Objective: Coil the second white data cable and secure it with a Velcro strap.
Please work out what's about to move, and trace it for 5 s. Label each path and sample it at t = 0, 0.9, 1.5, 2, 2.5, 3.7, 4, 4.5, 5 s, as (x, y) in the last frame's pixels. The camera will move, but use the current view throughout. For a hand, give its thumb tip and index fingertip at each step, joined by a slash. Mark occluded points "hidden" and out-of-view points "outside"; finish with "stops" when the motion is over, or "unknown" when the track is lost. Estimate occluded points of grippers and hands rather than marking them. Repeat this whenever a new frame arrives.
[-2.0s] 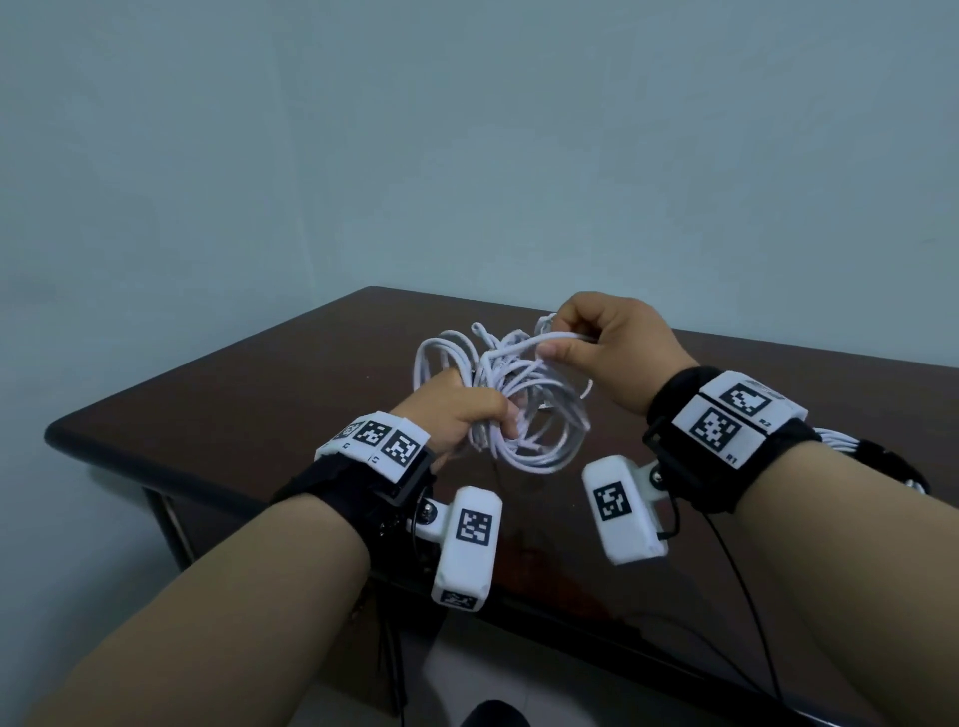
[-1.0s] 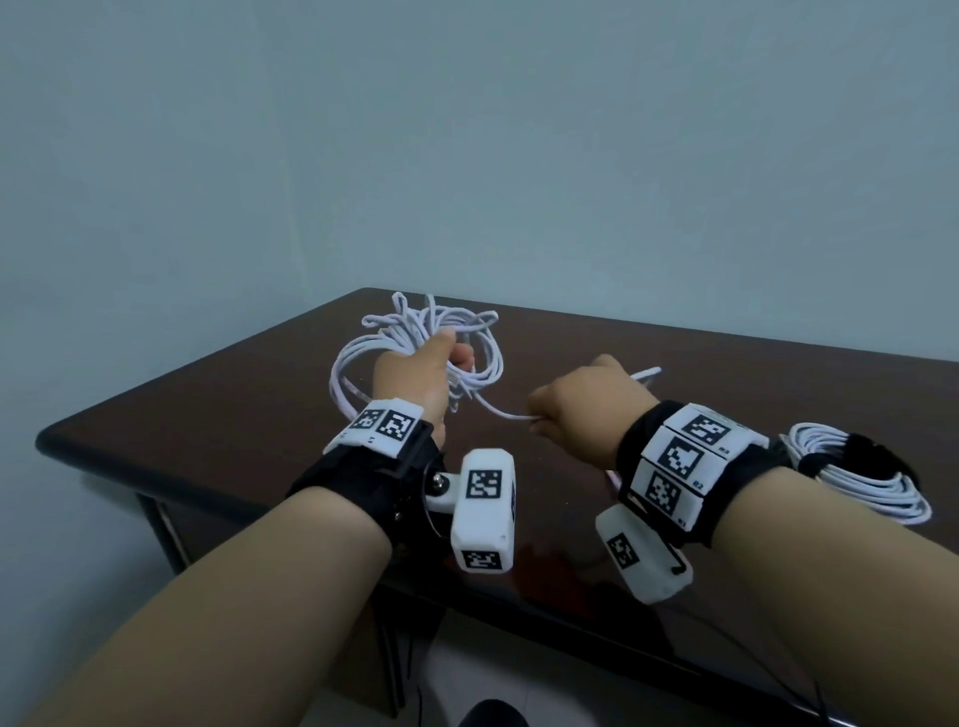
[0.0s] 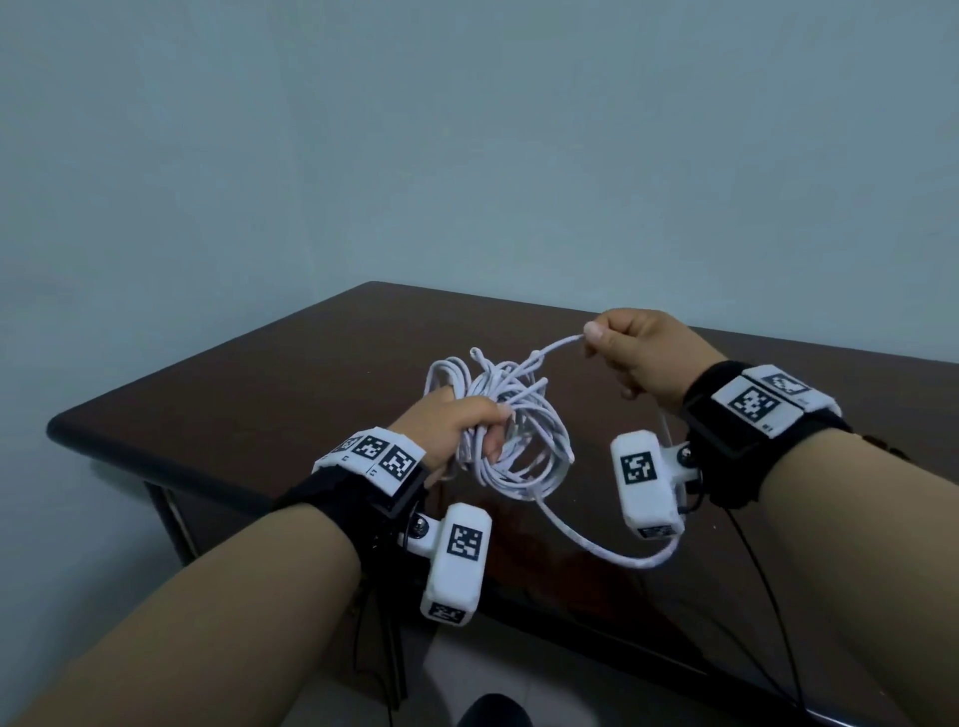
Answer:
white data cable: (505, 420) (439, 337) (457, 361) (465, 388) (422, 359) (475, 377) (510, 361) (475, 339) (496, 353)
left hand: (517, 410)/(496, 447) (457, 298)/(483, 325) (507, 383)/(495, 392) (492, 406)/(465, 421) (463, 373)/(442, 390) (456, 372)/(447, 381) (475, 335)/(493, 344) (525, 349)/(517, 377) (571, 379)/(550, 376)
right hand: (580, 329)/(590, 354) (533, 432)/(554, 431) (515, 427)/(511, 427) (536, 395)/(541, 387) (576, 419)/(550, 409) (618, 365)/(607, 381) (574, 397)/(581, 414) (516, 392)/(521, 387) (536, 406)/(550, 365)

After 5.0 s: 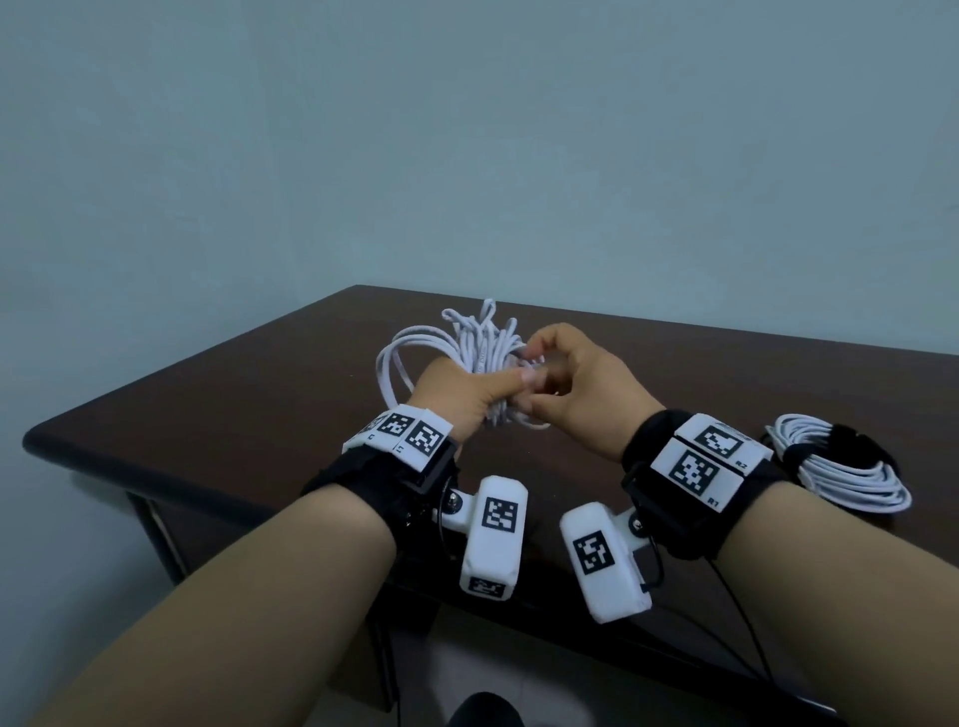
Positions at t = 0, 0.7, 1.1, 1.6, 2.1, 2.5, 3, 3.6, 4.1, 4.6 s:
white data cable: (472, 352) (563, 386) (570, 380) (570, 383) (636, 382) (720, 406) (860, 428) outside outside outside
left hand: (545, 376)/(527, 374) (563, 397)/(577, 366) (572, 381)/(574, 366) (558, 375)/(561, 348) (624, 365)/(613, 352) (701, 392)/(687, 374) (832, 413)/(801, 392) (952, 443)/(923, 417) outside outside
right hand: (512, 404)/(524, 363) (566, 391)/(555, 315) (588, 377)/(546, 316) (568, 359)/(571, 340) (644, 364)/(654, 336) (728, 386)/(743, 371) (933, 426)/(931, 383) outside outside outside

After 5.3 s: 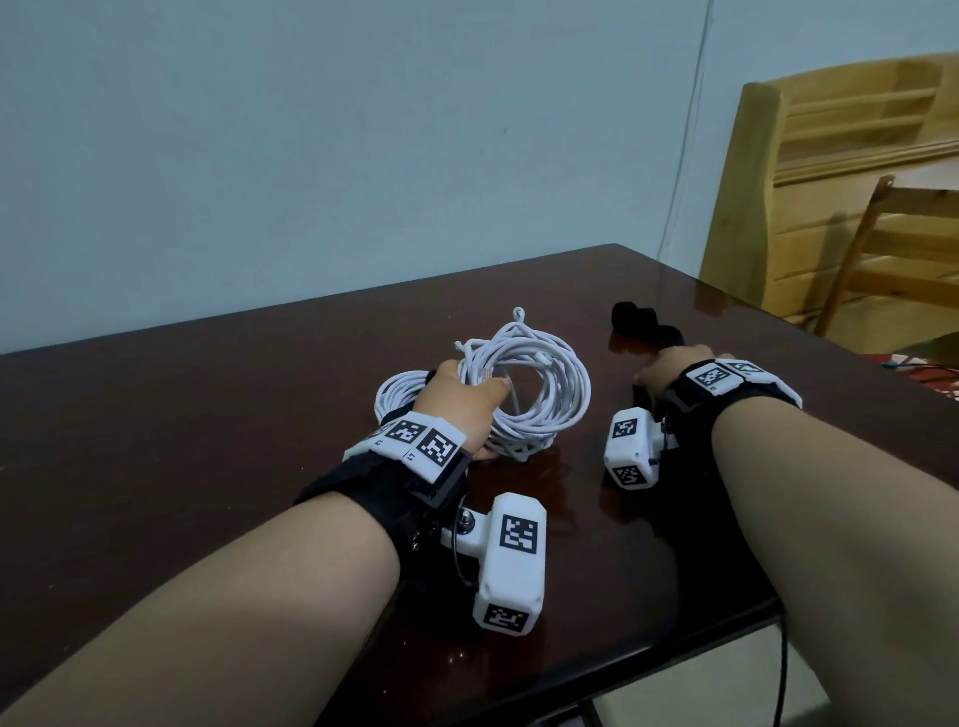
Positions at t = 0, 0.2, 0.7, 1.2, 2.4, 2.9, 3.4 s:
white data cable: (524, 387) (524, 387) (498, 399) (430, 395) (56, 465) (53, 466) (67, 440)
black Velcro strap: (646, 327) (638, 327) (625, 342) (542, 334) (145, 445) (163, 436) (179, 445)
left hand: (504, 378)/(490, 371) (502, 379)/(489, 370) (485, 389)/(471, 386) (415, 384)/(398, 384) (72, 457)/(57, 464) (84, 464)/(71, 455) (55, 456)/(56, 442)
right hand: (627, 390)/(647, 397) (634, 384)/(653, 378) (606, 397)/(614, 387) (525, 354)/(540, 349) (84, 451)/(90, 455) (76, 459)/(70, 444) (169, 425)/(155, 443)

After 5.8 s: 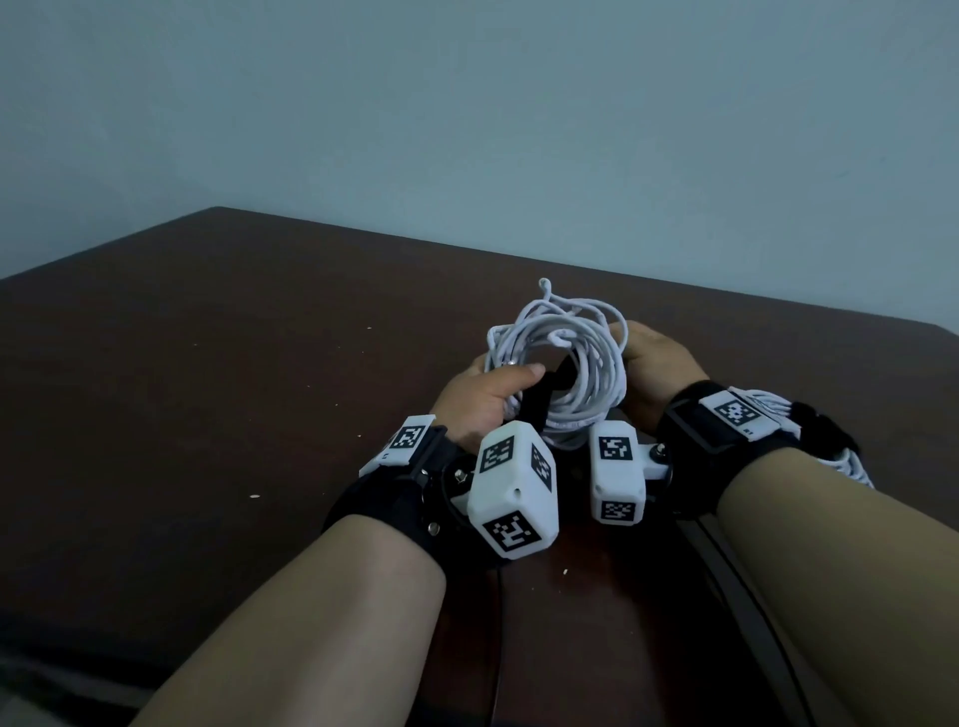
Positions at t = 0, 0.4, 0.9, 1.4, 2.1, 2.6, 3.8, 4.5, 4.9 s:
white data cable: (559, 364) (556, 376) (555, 376) (552, 380) (542, 381) (540, 382) (541, 366) (492, 354) (487, 355)
black Velcro strap: (548, 387) (621, 301) (578, 303) (551, 315) (527, 341) (518, 341) (516, 323) (477, 319) (480, 322)
left hand: (544, 376)/(536, 358) (550, 391)/(534, 367) (543, 361)/(528, 359) (539, 357)/(529, 361) (536, 345)/(520, 370) (522, 377)/(535, 405) (519, 356)/(518, 368) (483, 343)/(446, 358) (495, 343)/(484, 359)
right hand: (592, 339)/(586, 335) (630, 294)/(642, 295) (578, 304)/(588, 304) (547, 327)/(555, 321) (556, 324)/(537, 365) (577, 299)/(545, 337) (607, 290)/(522, 330) (529, 344)/(543, 375) (498, 356)/(496, 343)

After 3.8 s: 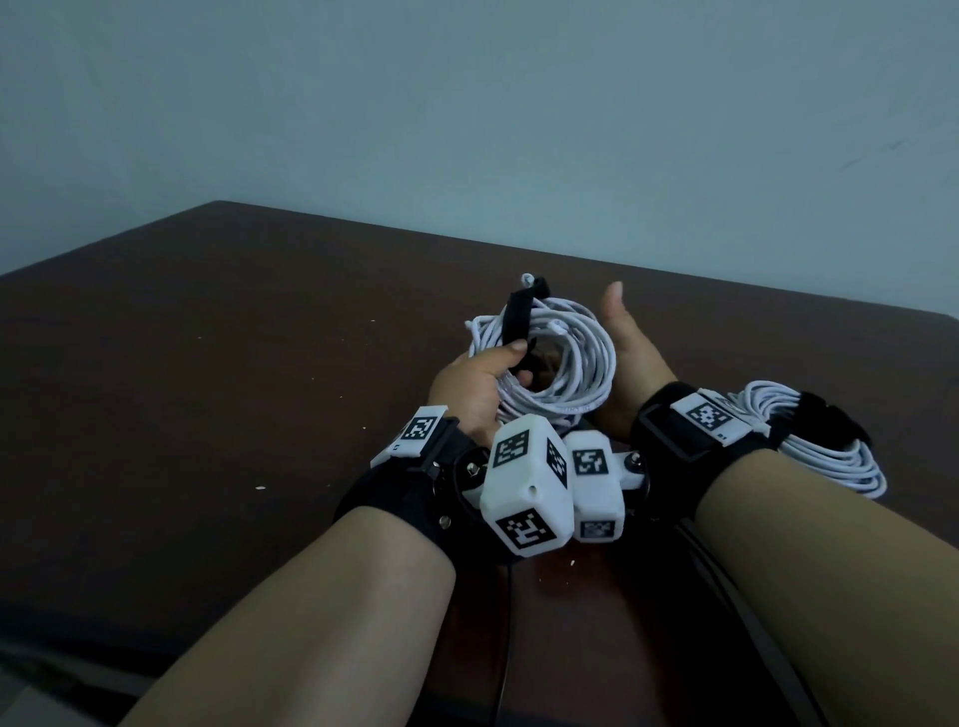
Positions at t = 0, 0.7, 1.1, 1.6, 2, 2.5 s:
white data cable: (545, 357) (495, 344) (490, 346) (479, 344) (516, 352) (547, 369)
black Velcro strap: (520, 313) (481, 310) (483, 313) (486, 329) (518, 266) (553, 271)
left hand: (523, 347)/(522, 359) (486, 334)/(448, 349) (499, 333)/(487, 350) (487, 337)/(480, 351) (493, 360)/(478, 345) (544, 380)/(548, 332)
right hand: (612, 279)/(525, 320) (532, 334)/(547, 365) (502, 346)/(500, 333) (516, 336)/(518, 349) (605, 225)/(581, 223) (591, 186)/(566, 183)

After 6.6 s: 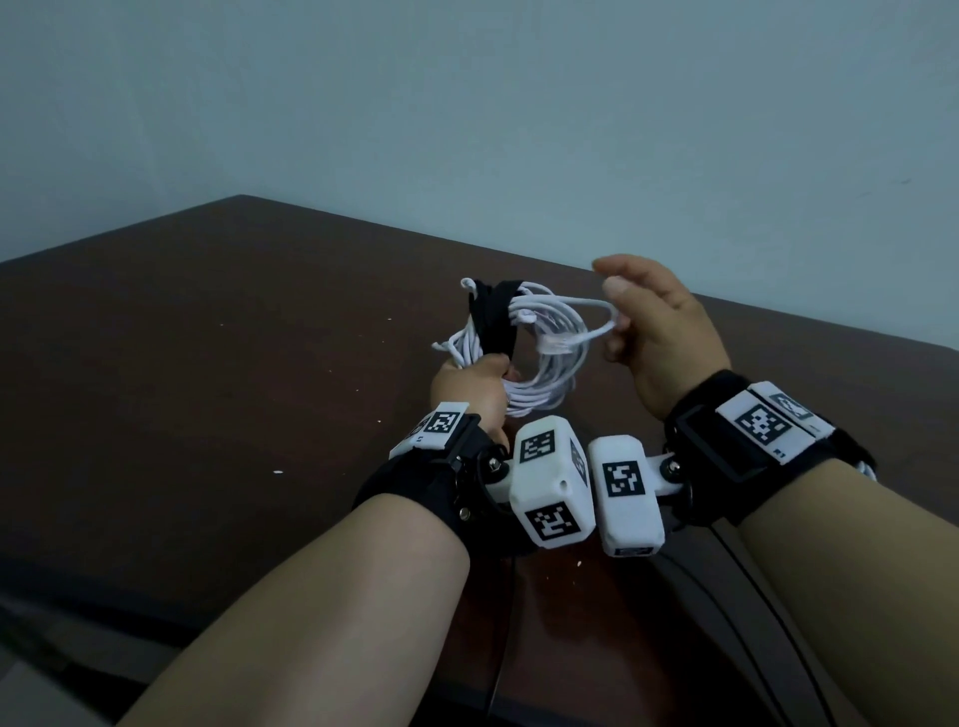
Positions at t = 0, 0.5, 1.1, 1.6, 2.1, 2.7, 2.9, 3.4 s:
white data cable: (521, 345) (522, 340) (535, 335) (542, 339) (553, 334) (694, 334) (812, 341) (845, 433)
black Velcro strap: (494, 313) (491, 306) (514, 298) (517, 302) (533, 303) (678, 296) (797, 301) (828, 403)
left hand: (503, 360)/(510, 363) (505, 345)/(504, 355) (525, 308)/(526, 330) (545, 325)/(542, 335) (548, 382)/(523, 318) (666, 390)/(630, 335) (734, 386)/(685, 340) (825, 458)/(752, 397)
right hand: (605, 285)/(595, 271) (533, 368)/(566, 365) (542, 355)/(564, 362) (546, 363)/(570, 363) (574, 335)/(612, 318) (706, 348)/(718, 359) (821, 349)/(827, 371) (873, 424)/(865, 462)

